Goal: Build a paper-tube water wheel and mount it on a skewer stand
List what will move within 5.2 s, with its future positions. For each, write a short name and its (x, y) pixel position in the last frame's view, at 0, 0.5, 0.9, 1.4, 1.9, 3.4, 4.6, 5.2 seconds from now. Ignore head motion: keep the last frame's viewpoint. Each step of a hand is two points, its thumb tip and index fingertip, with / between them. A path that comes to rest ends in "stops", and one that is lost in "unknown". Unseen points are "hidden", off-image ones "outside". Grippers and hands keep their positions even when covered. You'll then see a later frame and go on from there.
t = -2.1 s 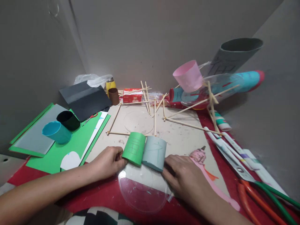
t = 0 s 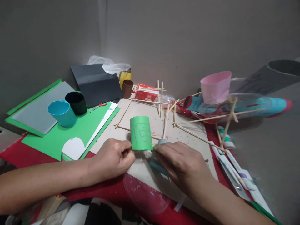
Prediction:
green paper tube: (141, 133) (140, 141) (140, 145) (141, 145) (141, 144) (143, 148) stops
clear round plastic lid: (147, 187) (147, 187) (147, 187) (147, 187) (147, 187) (152, 191) (150, 191) (146, 189)
left hand: (128, 154)/(123, 159) (124, 162)/(120, 168) (124, 161)/(119, 166) (131, 150)/(133, 149) (139, 160)/(137, 161) (135, 185)/(140, 179) (129, 183)/(136, 178) (126, 168)/(123, 171)
right hand: (157, 152)/(154, 158) (152, 155)/(154, 162) (152, 158)/(154, 167) (155, 156)/(155, 167) (152, 156)/(154, 165) (143, 148)/(142, 146) (142, 143)/(136, 133) (180, 177)/(178, 183)

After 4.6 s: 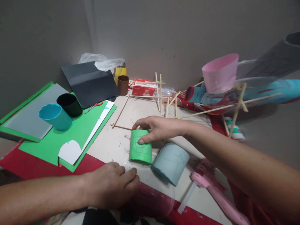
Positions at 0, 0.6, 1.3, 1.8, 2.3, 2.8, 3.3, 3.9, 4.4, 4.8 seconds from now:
green paper tube: (141, 147) (139, 147) (136, 149) (128, 134) (135, 133) (133, 131) (140, 129) (152, 147) (151, 150) (151, 144)
grey-blue paper tube: (171, 164) (171, 164) (168, 161) (162, 143) (161, 147) (156, 146) (161, 152) (163, 189) (162, 191) (167, 187)
clear round plastic lid: (151, 191) (147, 193) (149, 191) (144, 178) (146, 176) (134, 170) (129, 167) (120, 179) (119, 181) (122, 179)
left hand: (128, 185)/(136, 180) (124, 170)/(121, 173) (130, 187)/(129, 184) (124, 173)/(122, 169) (128, 167)/(127, 165) (122, 155)/(119, 159) (119, 150)/(117, 149) (124, 147)/(121, 152) (124, 149)/(121, 153) (123, 146)/(120, 149)
right hand: (138, 143)/(133, 133) (179, 179)/(179, 184) (170, 189)/(172, 188) (190, 191)/(185, 179) (159, 148)/(157, 118) (127, 124)/(126, 112) (140, 106)/(140, 108) (141, 153)/(145, 150) (139, 159)/(150, 153) (139, 152)/(144, 143)

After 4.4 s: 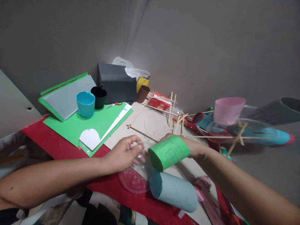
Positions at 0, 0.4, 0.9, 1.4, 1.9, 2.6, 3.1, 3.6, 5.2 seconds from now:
green paper tube: (169, 153) (169, 149) (167, 149) (166, 147) (167, 136) (168, 148) (167, 148) (164, 140) (163, 127)
grey-blue paper tube: (173, 190) (178, 188) (174, 187) (178, 184) (177, 166) (176, 184) (177, 183) (179, 171) (188, 145)
clear round plastic lid: (137, 173) (140, 171) (138, 169) (139, 170) (142, 159) (140, 169) (141, 171) (142, 164) (162, 161)
left hand: (147, 146)/(144, 150) (147, 143)/(142, 146) (143, 145)/(144, 146) (142, 143)/(143, 144) (139, 138)/(140, 138) (145, 145)/(144, 144) (146, 150)/(145, 145) (145, 144)/(144, 141) (148, 143)/(149, 139)
right hand: (165, 157)/(169, 155) (166, 151)/(163, 146) (165, 155)/(164, 150) (163, 148)/(160, 146) (172, 143)/(162, 136) unknown

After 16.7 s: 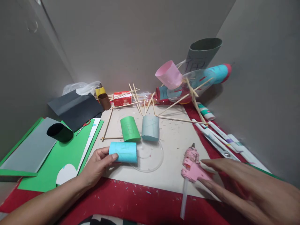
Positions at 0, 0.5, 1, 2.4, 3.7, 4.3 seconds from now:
bright blue paper tube: (123, 153) (122, 150) (121, 150) (126, 151) (119, 148) (121, 141)
left hand: (120, 153)/(124, 154) (117, 152)/(123, 149) (119, 151)/(121, 155) (122, 168)/(129, 154) (138, 168)/(134, 170) (135, 159)/(139, 153)
right hand: (209, 179)/(201, 168) (170, 167)/(167, 160) (137, 161)/(129, 147) (155, 166)/(150, 164) (155, 172)/(151, 168) (155, 169)/(151, 168)

